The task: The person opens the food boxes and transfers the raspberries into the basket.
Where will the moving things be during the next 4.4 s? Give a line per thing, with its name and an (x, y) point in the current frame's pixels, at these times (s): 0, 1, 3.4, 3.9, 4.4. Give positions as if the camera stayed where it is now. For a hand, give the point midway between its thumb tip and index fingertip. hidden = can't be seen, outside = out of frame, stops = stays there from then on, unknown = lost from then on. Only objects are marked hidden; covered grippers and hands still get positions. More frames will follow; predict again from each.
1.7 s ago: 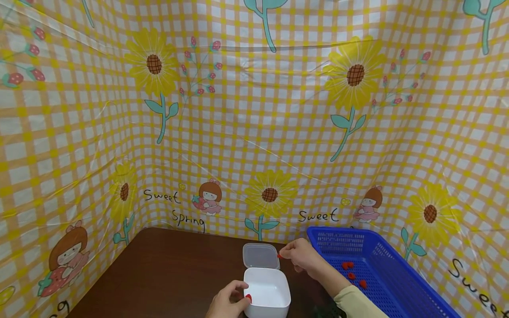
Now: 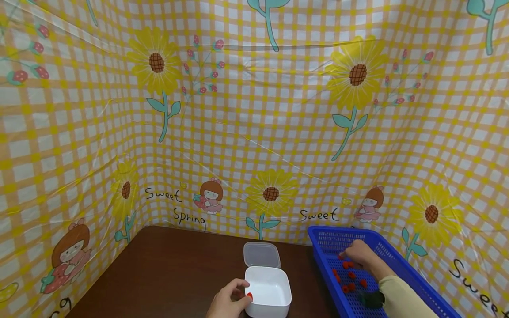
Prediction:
red raspberry: (341, 256) (348, 270) stops
right hand: (357, 254) (329, 246) unknown

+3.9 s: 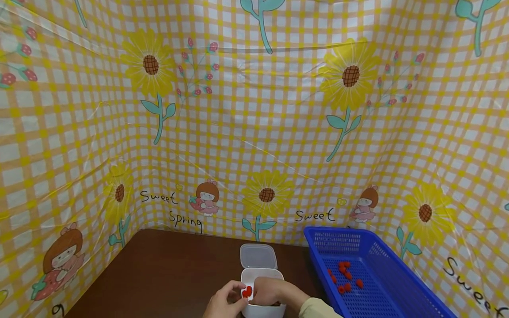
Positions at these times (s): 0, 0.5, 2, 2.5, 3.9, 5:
red raspberry: (250, 291) (250, 288) (248, 288) (251, 288) (264, 266) (317, 245)
right hand: (269, 298) (269, 296) (266, 287) (269, 289) (279, 266) (331, 245)

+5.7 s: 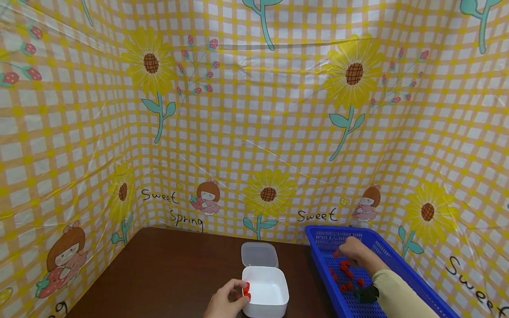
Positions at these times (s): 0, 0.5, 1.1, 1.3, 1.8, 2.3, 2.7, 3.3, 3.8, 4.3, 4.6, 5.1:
red raspberry: (336, 255) (340, 264) (339, 274) stops
right hand: (351, 252) (357, 257) (352, 257) (344, 250) (320, 240) (299, 247) (286, 255) (270, 272) (264, 281) stops

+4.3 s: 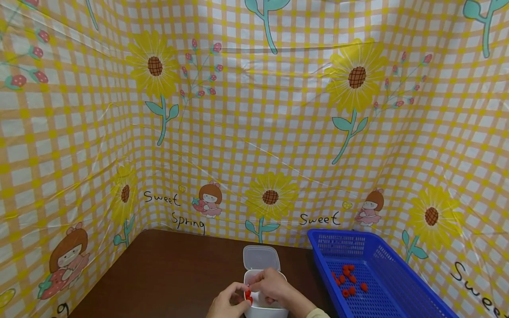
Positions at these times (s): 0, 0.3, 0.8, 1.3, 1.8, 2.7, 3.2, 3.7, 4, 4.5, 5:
red raspberry: (251, 299) (251, 299) (251, 299) (251, 299) (251, 299) (254, 294) (253, 294) (254, 293) (254, 292) (263, 276) (290, 252)
right hand: (261, 287) (261, 287) (263, 287) (262, 288) (265, 290) (268, 300) (266, 299) (268, 298) (269, 296) (275, 279) (301, 255)

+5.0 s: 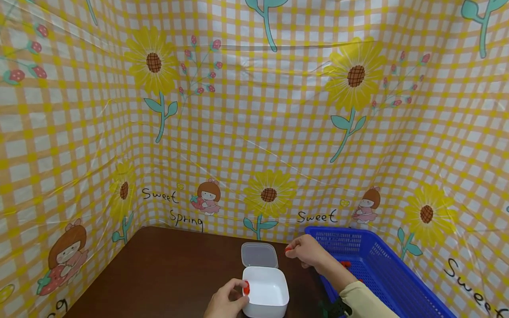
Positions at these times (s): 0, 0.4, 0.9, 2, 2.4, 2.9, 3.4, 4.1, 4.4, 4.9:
red raspberry: (288, 249) (310, 243) (328, 248) (341, 282) stops
right hand: (299, 252) (320, 245) (339, 247) (355, 261) (342, 252) (323, 242) (302, 249) (282, 263) (275, 267) (268, 274)

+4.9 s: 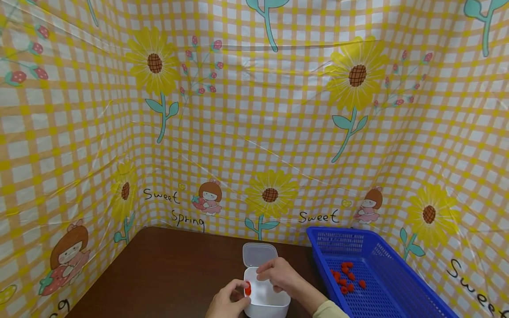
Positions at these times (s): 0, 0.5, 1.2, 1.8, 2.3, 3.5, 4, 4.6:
red raspberry: (247, 285) (247, 285) (249, 286) (248, 286) (249, 288) (256, 282) (272, 266) (302, 252)
right hand: (270, 274) (265, 284) (265, 291) (264, 292) (265, 294) (272, 282) (287, 266) (318, 252)

